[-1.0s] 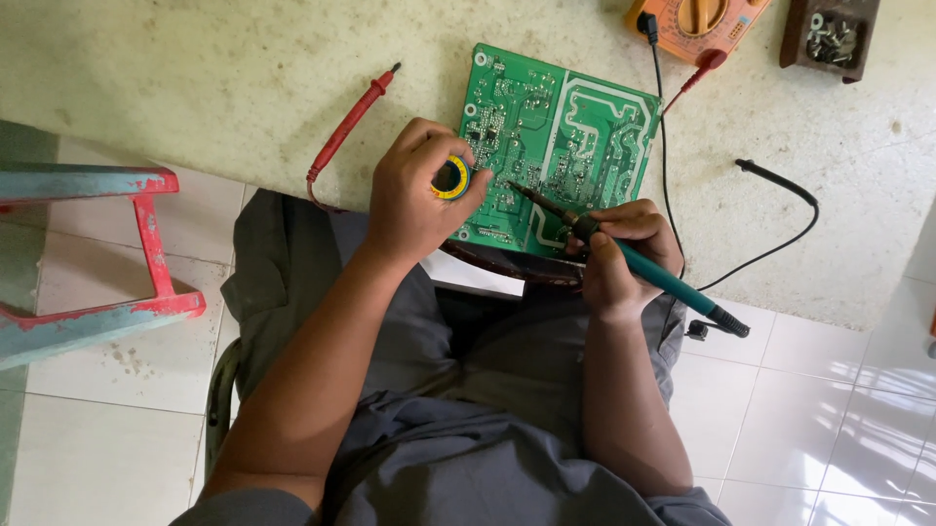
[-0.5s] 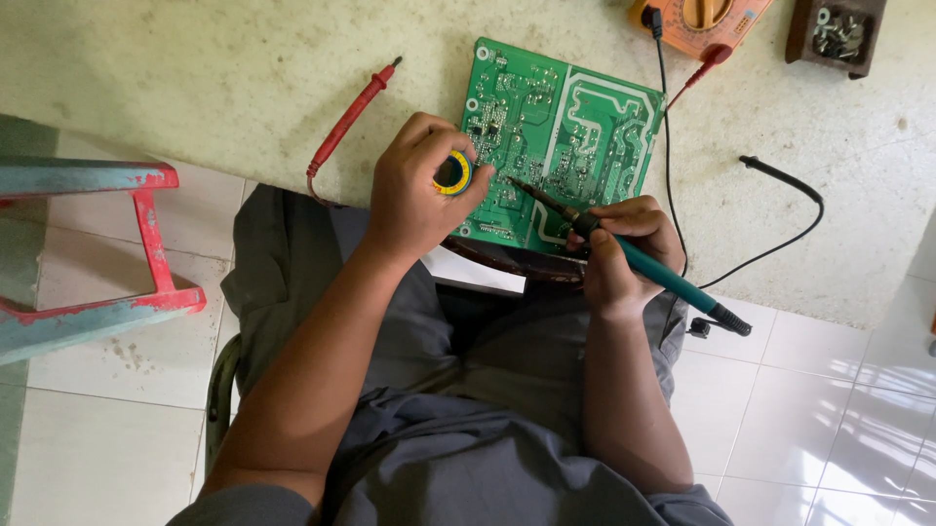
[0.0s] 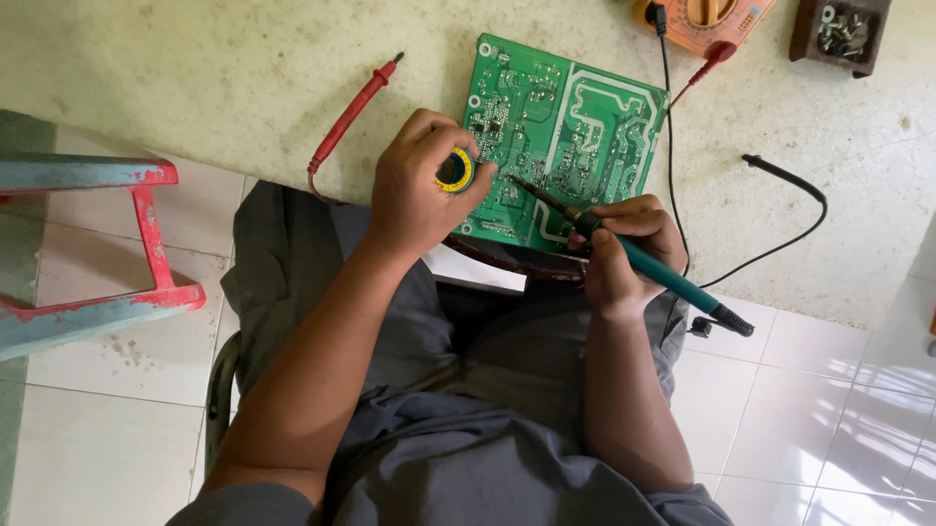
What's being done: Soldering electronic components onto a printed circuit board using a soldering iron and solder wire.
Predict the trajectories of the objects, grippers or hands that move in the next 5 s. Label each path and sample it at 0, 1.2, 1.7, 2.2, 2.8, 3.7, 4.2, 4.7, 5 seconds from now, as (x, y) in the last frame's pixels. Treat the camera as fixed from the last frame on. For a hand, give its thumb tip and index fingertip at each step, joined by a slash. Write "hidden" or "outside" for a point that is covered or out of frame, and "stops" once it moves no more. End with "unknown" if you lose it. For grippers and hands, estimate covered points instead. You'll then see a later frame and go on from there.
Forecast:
right hand: (592, 229)/(607, 235) (589, 229)/(606, 236) (591, 230)/(610, 237) (590, 230)/(609, 237) (587, 230)/(604, 237) (591, 229)/(609, 238) (617, 229)/(631, 238) (616, 227)/(628, 235) (609, 231)/(625, 239)

